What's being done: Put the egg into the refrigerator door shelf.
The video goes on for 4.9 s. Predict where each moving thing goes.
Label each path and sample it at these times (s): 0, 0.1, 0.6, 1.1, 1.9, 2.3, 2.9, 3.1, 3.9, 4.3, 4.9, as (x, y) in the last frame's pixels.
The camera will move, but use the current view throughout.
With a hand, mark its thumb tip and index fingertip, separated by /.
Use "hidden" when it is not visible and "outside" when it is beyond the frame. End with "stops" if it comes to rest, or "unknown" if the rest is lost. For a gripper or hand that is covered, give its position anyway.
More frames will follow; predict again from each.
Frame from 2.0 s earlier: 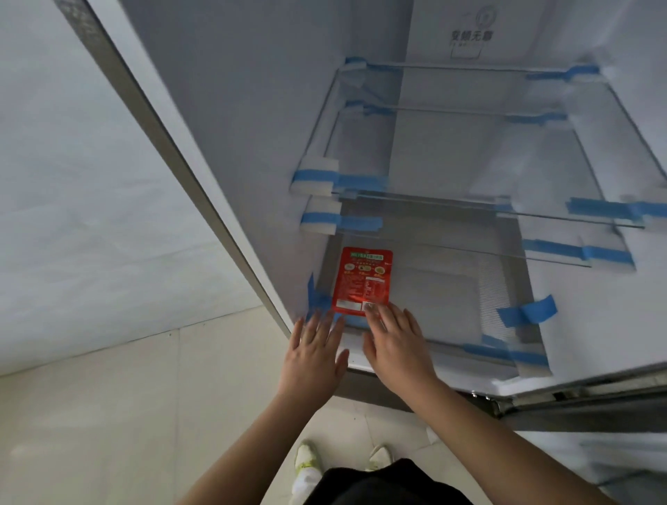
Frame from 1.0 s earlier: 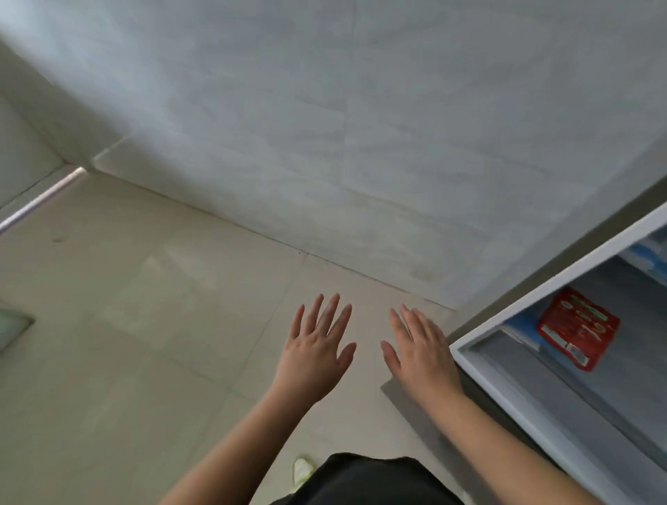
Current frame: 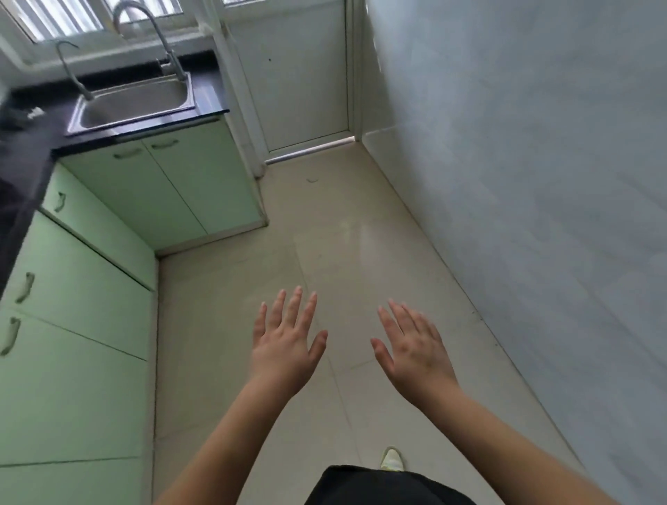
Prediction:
left hand: (323, 329)/(312, 285) (314, 324)/(299, 282) (166, 334)/(146, 299) (6, 341)/outside outside outside outside outside outside outside outside
right hand: (377, 340)/(385, 317) (362, 328)/(368, 303) (228, 316)/(231, 286) (86, 304)/(92, 272) (23, 228)/(32, 218) outside outside outside outside outside outside

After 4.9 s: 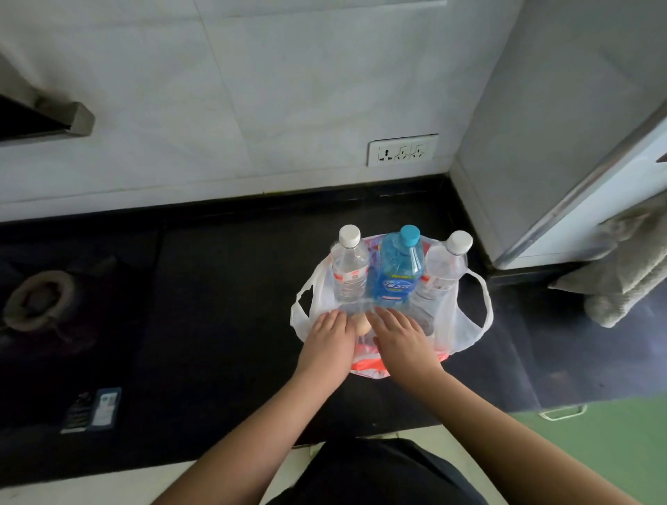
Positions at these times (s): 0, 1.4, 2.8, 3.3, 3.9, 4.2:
light brown egg: hidden (347, 320) (299, 351) outside outside hidden
light brown egg: (362, 324) (371, 324) (361, 338) (268, 438) outside outside
left hand: (354, 333)/(351, 309) (353, 325)/(343, 304) (297, 355)/(301, 328) outside/(169, 504) outside unknown
right hand: (375, 336)/(367, 305) (366, 328)/(366, 305) (372, 329)/(352, 322) (270, 430)/(254, 422) outside unknown

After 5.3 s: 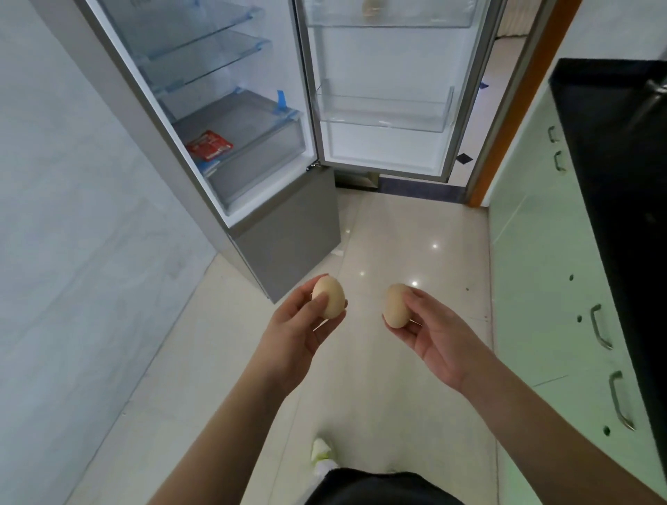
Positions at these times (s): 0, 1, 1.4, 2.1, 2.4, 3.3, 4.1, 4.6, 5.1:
light brown egg: (328, 298) (298, 98) (339, 45) outside outside outside (389, 10) stops
light brown egg: (397, 305) (346, 105) (386, 45) outside outside outside (405, 10) stops
left hand: (323, 296)/(331, 281) (292, 91)/(306, 95) (336, 36)/(343, 37) outside outside outside (392, 16)/(389, 14) (394, 12)/(392, 13) outside
right hand: (407, 294)/(391, 289) (352, 90)/(348, 97) (394, 27)/(387, 39) outside outside outside (393, 1)/(409, 10) outside/(410, 10) outside/(410, 11)

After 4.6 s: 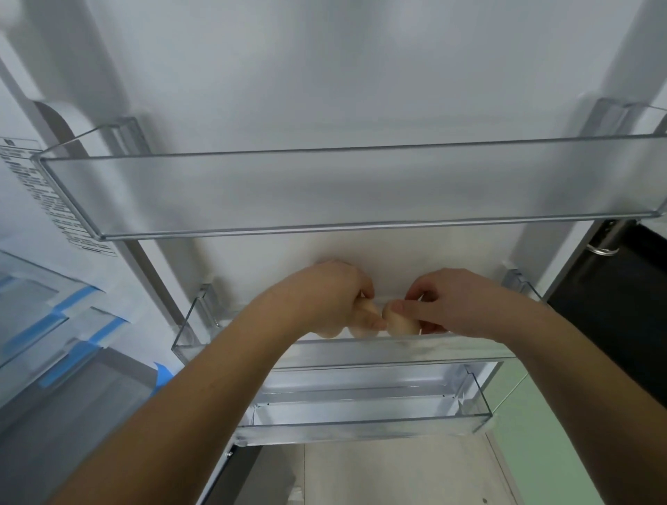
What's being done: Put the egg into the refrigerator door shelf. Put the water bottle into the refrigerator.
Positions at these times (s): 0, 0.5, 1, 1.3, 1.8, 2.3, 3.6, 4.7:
left hand: (380, 323)/(364, 303) (382, 306)/(369, 279) (342, 287)/(341, 270) (325, 314)/(310, 290) (317, 384)/(311, 317) (363, 484)/(352, 388) unknown
right hand: (388, 301)/(403, 308) (389, 291)/(407, 314) (399, 283)/(398, 281) (389, 310)/(391, 288) (360, 381)/(385, 329) (410, 494)/(438, 423) unknown

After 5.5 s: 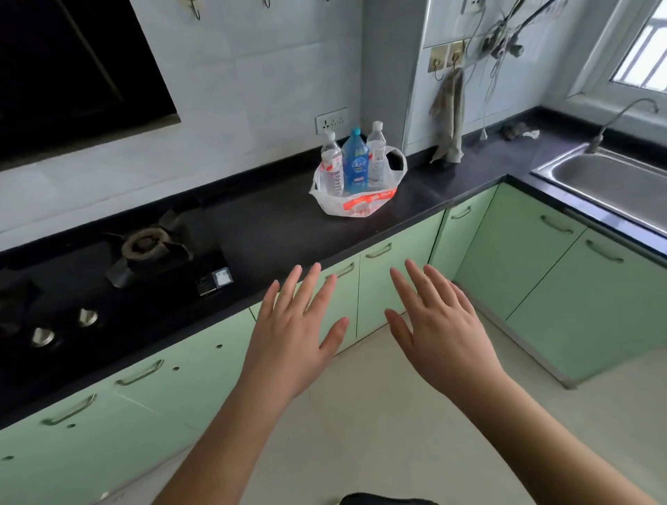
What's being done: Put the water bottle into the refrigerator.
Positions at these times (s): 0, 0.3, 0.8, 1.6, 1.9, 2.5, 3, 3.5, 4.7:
clear water bottle with white cap and red-white label: (331, 163) (331, 163) (331, 163) (331, 163) (331, 163) (331, 163) (331, 163) (332, 164) (333, 139)
clear water bottle with white cap and red-white label: (376, 155) (376, 155) (376, 155) (376, 155) (376, 155) (376, 155) (376, 155) (376, 158) (383, 135)
left hand: (343, 314)/(330, 274) (361, 263)/(352, 233) (391, 197)/(376, 183) (359, 168)/(350, 159) (359, 173)/(348, 167) (357, 183)/(345, 176) (344, 181)/(328, 182) (344, 177)/(326, 170) (349, 155)/(334, 149)
right hand: (388, 309)/(396, 266) (388, 266)/(397, 236) (421, 196)/(425, 180) (368, 160)/(369, 145) (369, 163)/(372, 153) (370, 179)/(369, 168) (376, 173)/(380, 168) (375, 176)/(375, 162) (374, 150)/(378, 142)

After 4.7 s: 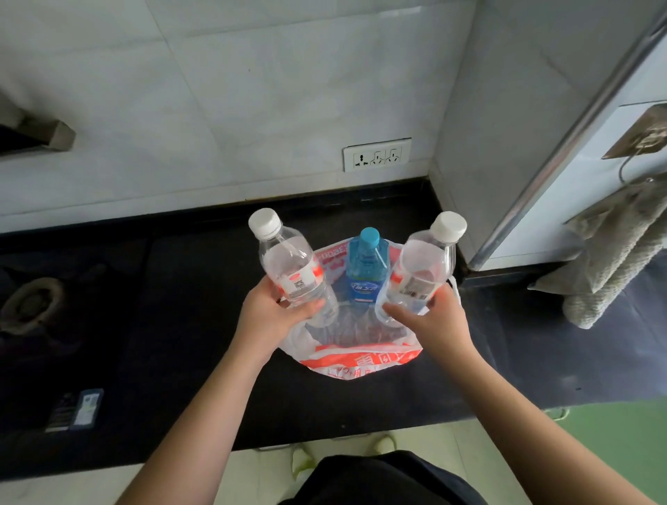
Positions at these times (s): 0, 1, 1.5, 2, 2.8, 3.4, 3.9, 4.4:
clear water bottle with white cap and red-white label: (294, 270) (51, 429) outside outside hidden hidden hidden hidden
clear water bottle with white cap and red-white label: (420, 271) (285, 356) (152, 403) outside hidden hidden hidden hidden
left hand: (323, 302)/(304, 272) (60, 467)/(143, 385) outside outside unknown
right hand: (383, 300)/(408, 272) (244, 431)/(274, 358) outside/(165, 404) outside unknown

